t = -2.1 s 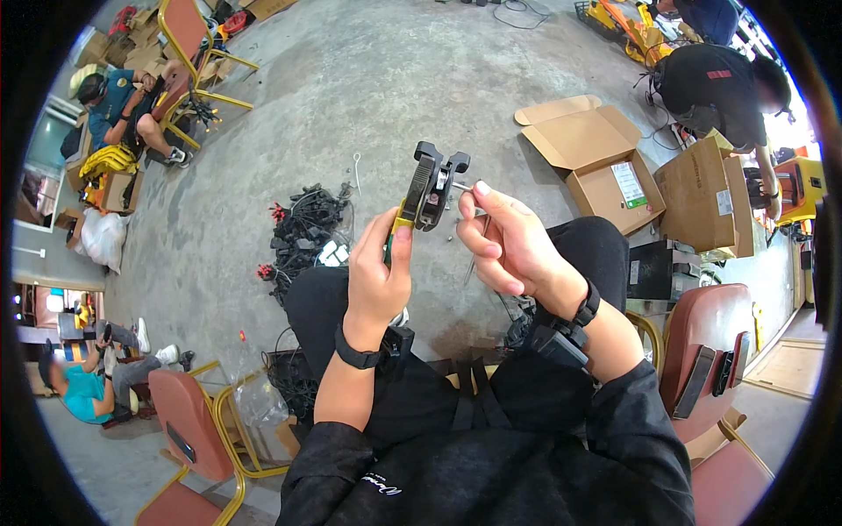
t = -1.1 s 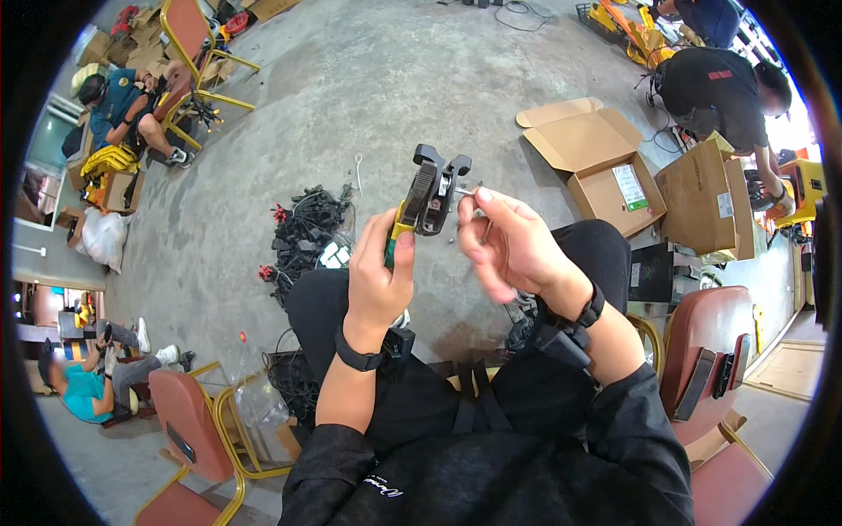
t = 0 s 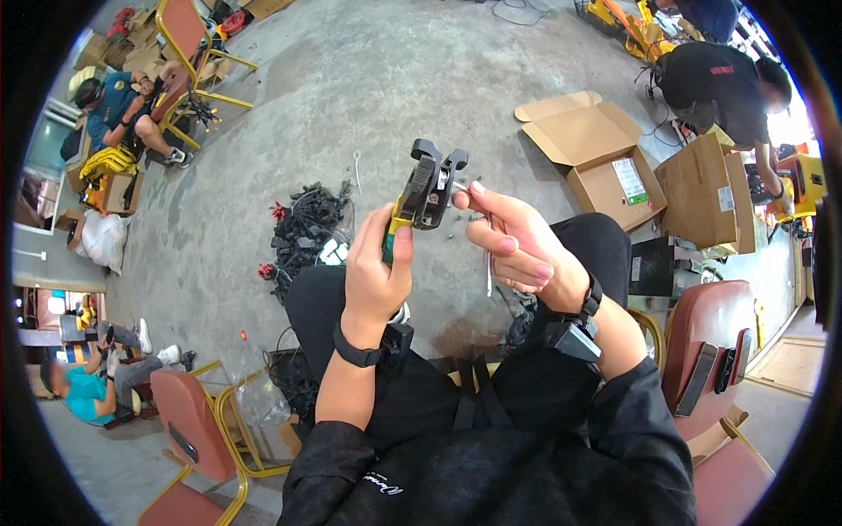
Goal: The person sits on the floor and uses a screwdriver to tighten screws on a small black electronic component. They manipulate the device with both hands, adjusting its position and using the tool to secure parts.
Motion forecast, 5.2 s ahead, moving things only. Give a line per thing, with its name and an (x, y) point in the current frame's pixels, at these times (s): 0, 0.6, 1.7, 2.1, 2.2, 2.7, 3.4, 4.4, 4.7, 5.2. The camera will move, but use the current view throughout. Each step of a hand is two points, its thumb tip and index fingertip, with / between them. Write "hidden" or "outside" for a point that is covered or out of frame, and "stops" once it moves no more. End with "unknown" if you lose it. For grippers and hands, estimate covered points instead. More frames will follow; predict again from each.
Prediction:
silver hex key: (489, 237) (476, 171) (516, 167) (470, 217) (475, 228) (483, 186) (481, 229) (473, 225) (487, 228) (470, 185)
left hand: (406, 225)/(399, 206) (391, 218)/(412, 219) (399, 219)/(420, 224) (395, 220)/(412, 217) (395, 221)/(406, 214) (394, 220)/(413, 219) (392, 219)/(402, 214) (391, 217)/(411, 218) (396, 221)/(399, 208) (393, 217)/(410, 217)
right hand: (484, 183)/(459, 205) (486, 176)/(460, 199) (467, 198)/(465, 177) (470, 183)/(450, 213) (472, 182)/(450, 214) (465, 196)/(462, 173) (475, 181)/(449, 207) (473, 184)/(445, 204) (485, 178)/(452, 203) (467, 197)/(462, 179)

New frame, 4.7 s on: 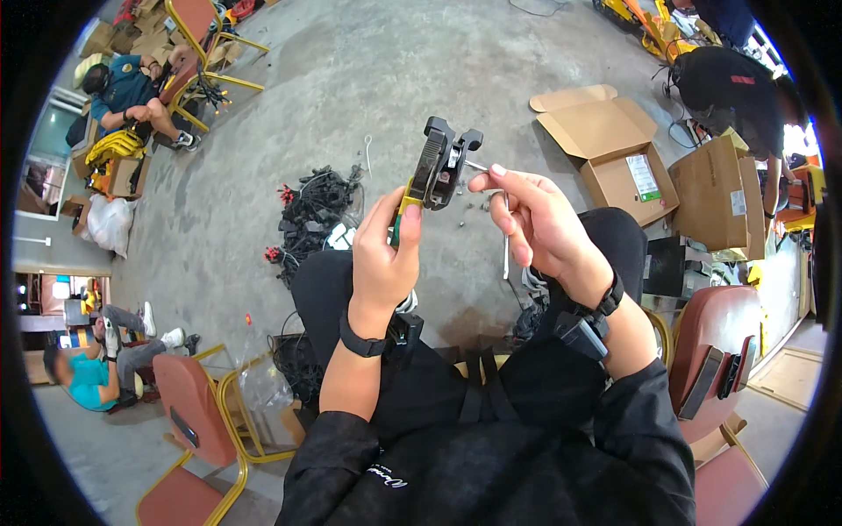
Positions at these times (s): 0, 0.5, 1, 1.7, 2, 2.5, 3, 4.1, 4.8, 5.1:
silver hex key: (505, 217) (489, 171) (479, 194) (494, 193) (486, 168) (504, 218) (490, 171) (482, 173) (507, 221) (479, 171)
right hand: (505, 164)/(469, 189) (486, 183)/(481, 164) (486, 175)/(462, 191) (488, 176)/(465, 188) (487, 181)/(478, 166) (498, 169)/(470, 190) (478, 189)/(476, 171) (488, 179)/(472, 177) (497, 167)/(472, 192) (485, 177)/(469, 184)

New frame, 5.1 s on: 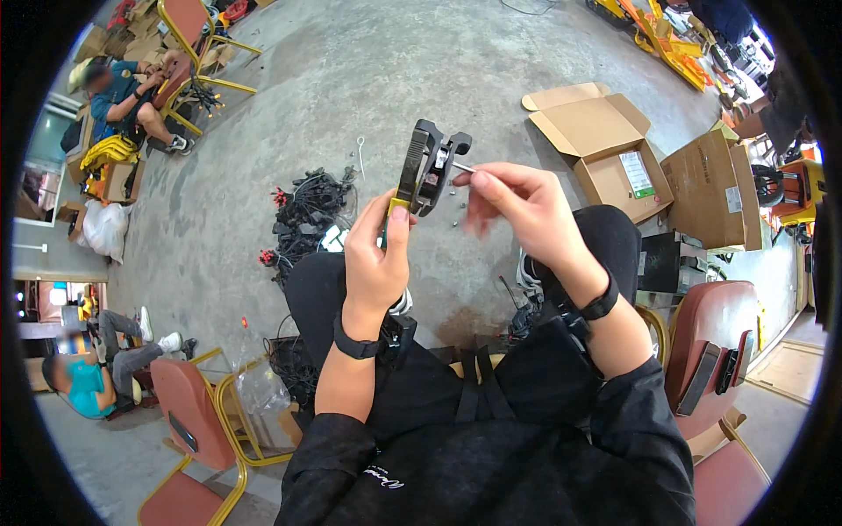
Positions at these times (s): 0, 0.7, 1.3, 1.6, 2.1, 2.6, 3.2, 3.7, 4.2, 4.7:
silver hex key: (468, 171) (485, 219) (499, 166) (476, 214) (508, 219) (509, 222) (470, 169) (500, 226) (480, 173) (485, 219)
right hand: (474, 177)/(459, 184) (481, 168)/(456, 197) (475, 180)/(473, 165) (476, 173)/(454, 195) (486, 167)/(461, 195) (485, 173)/(459, 199) (475, 176)/(468, 169) (488, 166)/(462, 194) (470, 185)/(468, 162) (485, 173)/(455, 187)

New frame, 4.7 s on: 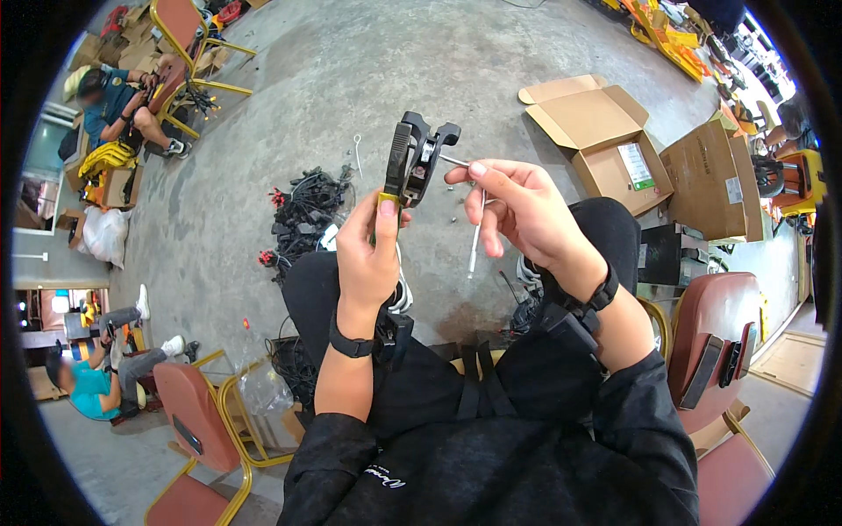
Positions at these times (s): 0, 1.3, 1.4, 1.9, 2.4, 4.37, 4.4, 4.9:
pliers with green and yellow handles: (389, 197) (354, 209) (382, 213) (435, 323) (437, 329) stops
black lever housing with cable: (422, 160) (469, 171) (480, 170) (486, 162) (469, 164) (461, 159) stops
silver hex key: (480, 214) (506, 163) (522, 166) (512, 160) (503, 155) (499, 174) stops
left hand: (382, 201)/(403, 199) (373, 207)/(367, 207) (398, 212)/(393, 219) (443, 331)/(427, 328) (455, 282)/(441, 290) (451, 183)/(448, 160) (452, 183)/(449, 160) (448, 181)/(438, 165)
right hand: (479, 168)/(449, 183) (476, 176)/(451, 157) (488, 171)/(463, 149) (495, 156)/(486, 174) (470, 173)/(464, 182) (450, 195)/(450, 177) (451, 194)/(450, 177) (444, 194)/(445, 145)

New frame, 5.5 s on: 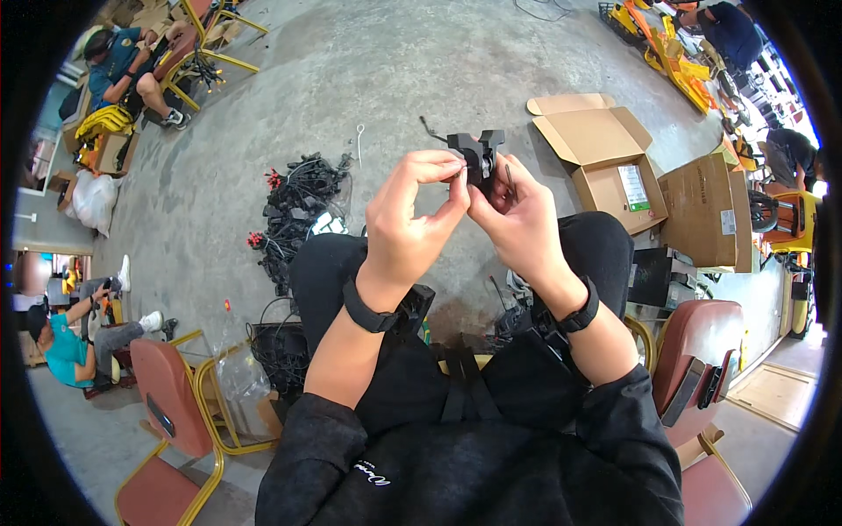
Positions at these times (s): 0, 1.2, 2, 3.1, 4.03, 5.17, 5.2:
black lever housing with cable: (478, 160) (469, 191) (464, 196) (478, 181) (458, 194) (466, 204) (466, 204)
silver hex key: (509, 181) (508, 172) (499, 182) (527, 193) (480, 201) hidden hidden
left hand: (458, 177)/(452, 167) (474, 164)/(504, 162) (466, 162)/(498, 138) (412, 159)/(418, 180) (452, 214)/(453, 188) (457, 213)/(455, 209) (458, 213)/(455, 209)
right hand: (462, 192)/(469, 171) (478, 201)/(446, 174) (472, 204)/(443, 181) (467, 207)/(473, 173) (449, 225)/(466, 183) (466, 232)/(482, 219) (466, 233)/(482, 221)

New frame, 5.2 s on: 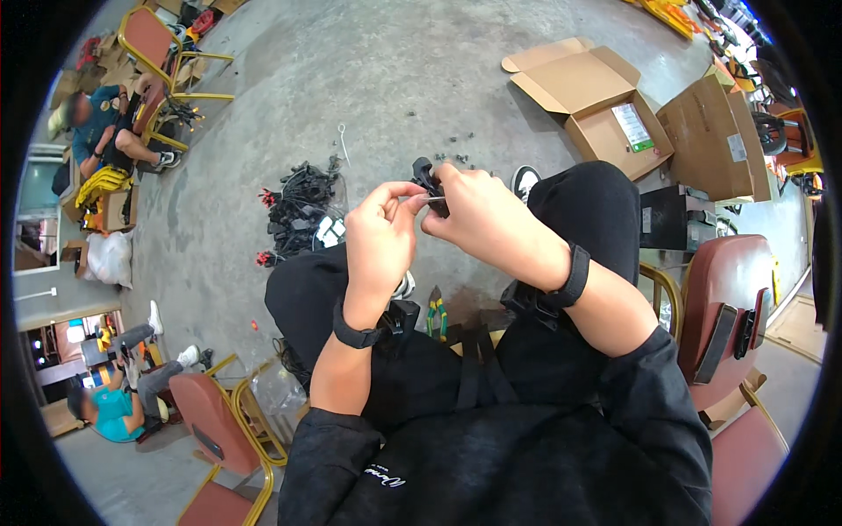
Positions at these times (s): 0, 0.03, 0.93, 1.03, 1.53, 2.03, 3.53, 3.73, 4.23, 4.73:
black lever housing with cable: (430, 184) (430, 184) (477, 136) (474, 140) (471, 125) (453, 131) (413, 263) (412, 265) (410, 249) (410, 236)
silver hex key: hidden hidden (496, 150) (494, 155) (492, 140) (476, 149) (462, 259) (465, 260) (462, 258) (460, 250)
left hand: (422, 196)/(419, 193) (422, 196)/(420, 193) (441, 215)/(440, 221) (459, 249)/(456, 258) (453, 192)/(451, 189) (386, 151)/(391, 161) (394, 226)/(404, 239) (394, 225)/(402, 237) (394, 205)/(397, 211) (389, 206)/(403, 188)
right hand: (435, 214)/(451, 196) (436, 215)/(452, 198) (475, 156)/(494, 150) (473, 162)/(492, 154) (472, 146)/(487, 138) (449, 151)/(474, 137) (432, 277)/(419, 245) (430, 278)/(420, 250) (439, 263)/(419, 232) (435, 252)/(401, 215)

